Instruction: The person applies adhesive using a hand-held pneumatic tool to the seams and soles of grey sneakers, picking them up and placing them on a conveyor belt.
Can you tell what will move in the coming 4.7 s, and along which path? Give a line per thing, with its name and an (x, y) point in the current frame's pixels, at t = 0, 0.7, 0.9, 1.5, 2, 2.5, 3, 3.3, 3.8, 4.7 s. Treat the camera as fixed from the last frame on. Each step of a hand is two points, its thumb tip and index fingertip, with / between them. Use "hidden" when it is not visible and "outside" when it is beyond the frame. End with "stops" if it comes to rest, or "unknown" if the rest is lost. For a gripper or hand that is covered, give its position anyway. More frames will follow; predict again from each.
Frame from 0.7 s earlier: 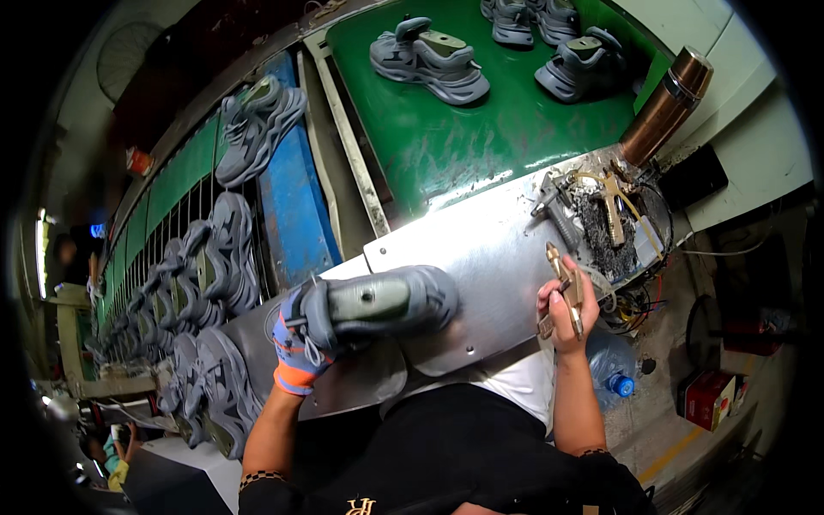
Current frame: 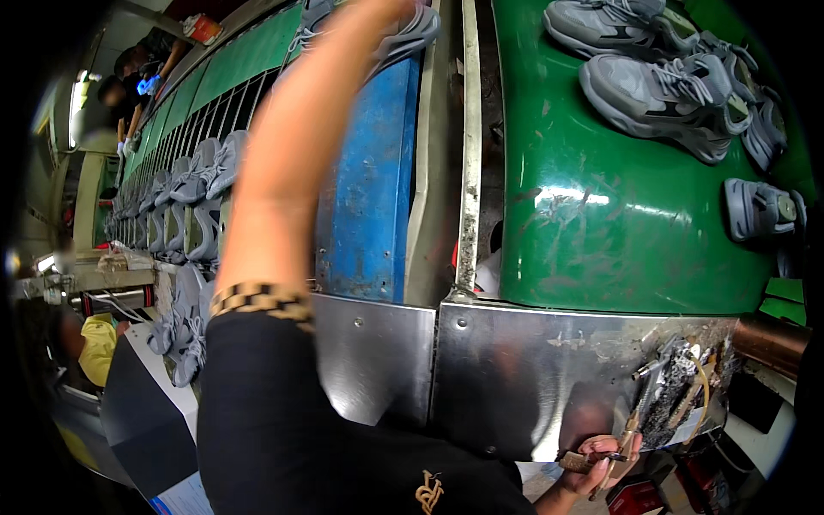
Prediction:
grey sneaker: (228, 165) (233, 250) (231, 407) (449, 478) (456, 431) (435, 401) (413, 353) (381, 312) (351, 317) (376, 346)
brass pneumatic glue gun: (618, 451) (614, 441) (631, 452) outside outside (511, 473) (493, 470) (493, 462) (464, 434) (457, 446)
left hand: outside (202, 224)/(150, 181) (184, 432)/(94, 392) outside (438, 486)/(526, 355) (408, 459)/(466, 220) (303, 297)/(385, 188) (279, 224)/(340, 189) (264, 356)/(284, 332) (330, 427)/(367, 422)
right hand: (602, 462)/(641, 431) (612, 440)/(645, 410) (627, 451)/(655, 428) outside outside/(570, 496) (498, 477)/(513, 455) (482, 476)/(492, 454) (483, 471)/(493, 442) (454, 437)/(465, 406) (446, 451)/(457, 420)

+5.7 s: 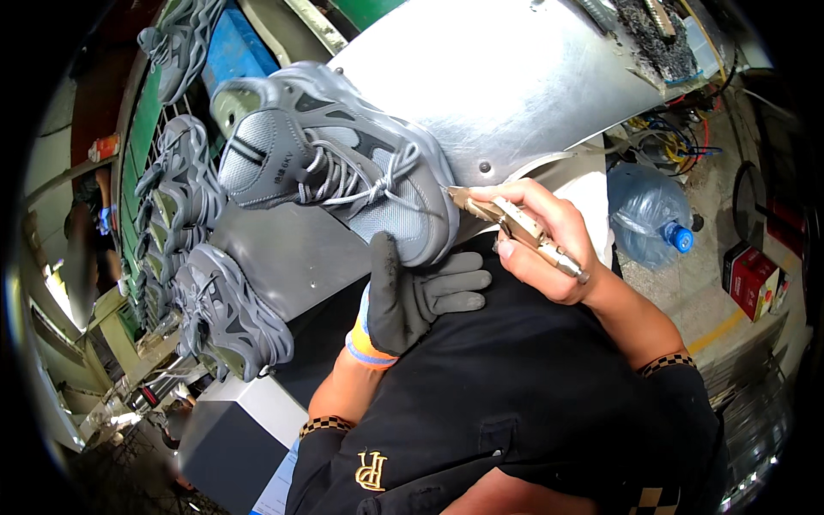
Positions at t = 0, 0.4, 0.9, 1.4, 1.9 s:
grey sneaker: (337, 161) (352, 170) (340, 163) (335, 188) (344, 173)
brass pneumatic glue gun: (518, 227) (563, 183) (507, 199) (459, 73) (460, 206)
left hand: (371, 232)/(459, 233) (424, 154)/(533, 174) (406, 208)/(445, 160) (331, 293)/(270, 243) (329, 284)/(258, 241)
right hand: (507, 244)/(480, 194) (538, 210)/(523, 166) (495, 209)/(492, 151) (442, 92)/(421, 63) (460, 218)/(440, 166)

